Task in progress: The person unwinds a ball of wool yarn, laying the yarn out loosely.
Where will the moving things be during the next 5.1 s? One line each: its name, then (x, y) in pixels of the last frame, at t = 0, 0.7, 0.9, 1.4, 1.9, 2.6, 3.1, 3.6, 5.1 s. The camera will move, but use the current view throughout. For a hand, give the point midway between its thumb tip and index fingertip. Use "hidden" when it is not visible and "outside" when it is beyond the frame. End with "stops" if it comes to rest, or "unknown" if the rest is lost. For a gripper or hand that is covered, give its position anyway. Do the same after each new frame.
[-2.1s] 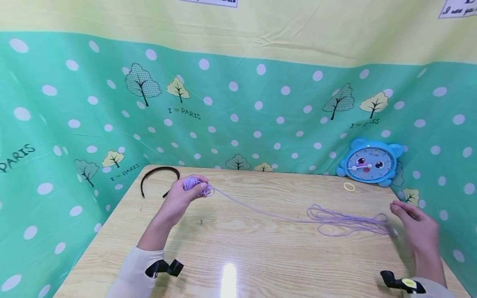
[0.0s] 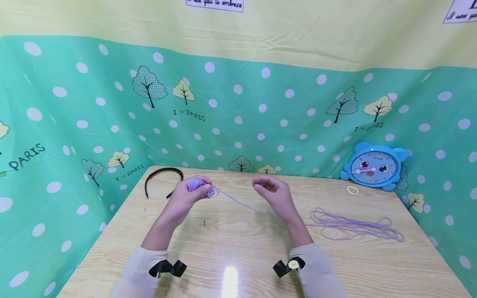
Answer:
right hand: (252, 184) (227, 197) (225, 199) (232, 195) (256, 189) (283, 183) (299, 177) (309, 174) (352, 174)

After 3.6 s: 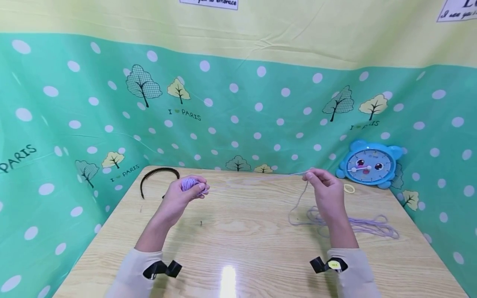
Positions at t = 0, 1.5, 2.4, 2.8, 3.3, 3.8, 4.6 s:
left hand: (201, 186) (204, 188) (201, 183) (199, 182) (198, 181) (197, 181) (193, 179)
right hand: (305, 173) (348, 173) (352, 175) (361, 175) (374, 179) (391, 184) (406, 190)

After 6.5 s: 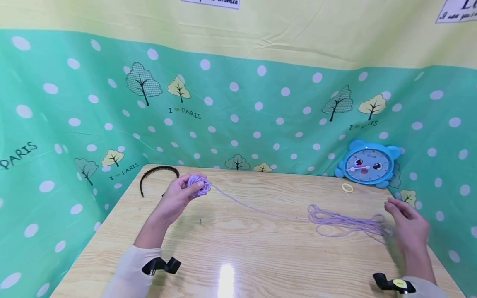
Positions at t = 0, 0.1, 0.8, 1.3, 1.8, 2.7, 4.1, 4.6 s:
right hand: (387, 201) (379, 196) (319, 174) (294, 171) (271, 172) (233, 189) (238, 187) (258, 182)

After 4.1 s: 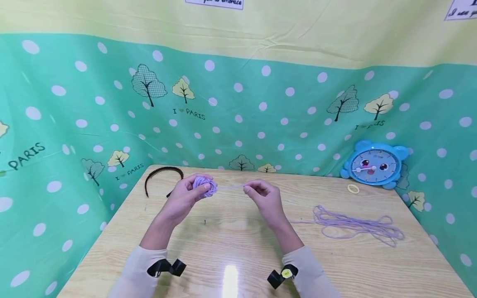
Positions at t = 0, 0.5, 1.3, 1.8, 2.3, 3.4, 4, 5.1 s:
ball of purple wool yarn: (205, 185) (201, 184) (202, 184) (202, 184) (200, 182) (191, 174) (191, 175) (199, 183)
left hand: (208, 184) (203, 182) (204, 183) (203, 182) (200, 179) (186, 168) (187, 169) (198, 184)
right hand: (242, 188) (262, 183) (283, 178) (296, 176) (306, 176) (321, 176) (347, 174) (371, 178)

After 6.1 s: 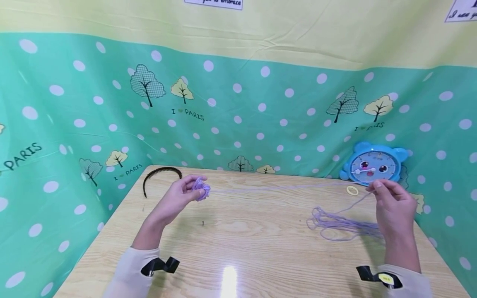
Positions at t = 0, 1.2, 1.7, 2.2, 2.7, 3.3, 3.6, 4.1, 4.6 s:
ball of purple wool yarn: (201, 190) (196, 185) (193, 184) (188, 182) (184, 181) (187, 182) stops
left hand: (201, 187) (195, 182) (191, 180) (186, 178) (183, 176) (186, 177) stops
right hand: (375, 181) (400, 182) (421, 184) unknown

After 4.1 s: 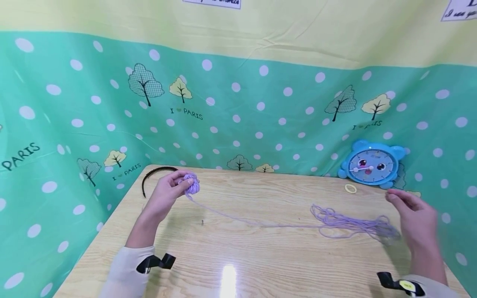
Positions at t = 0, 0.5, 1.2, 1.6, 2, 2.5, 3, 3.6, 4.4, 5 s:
ball of purple wool yarn: (191, 184) (190, 183) (190, 183) (191, 183) (192, 183) (194, 182) (193, 182) (191, 182) (201, 191) (203, 193)
left hand: (188, 179) (188, 178) (188, 178) (189, 178) (191, 178) (193, 177) (192, 176) (189, 175) (202, 192) (201, 193)
right hand: (387, 193) (335, 177) (278, 177) (252, 181) (226, 192) (211, 204) (206, 213) (227, 197) (251, 188) (269, 183)

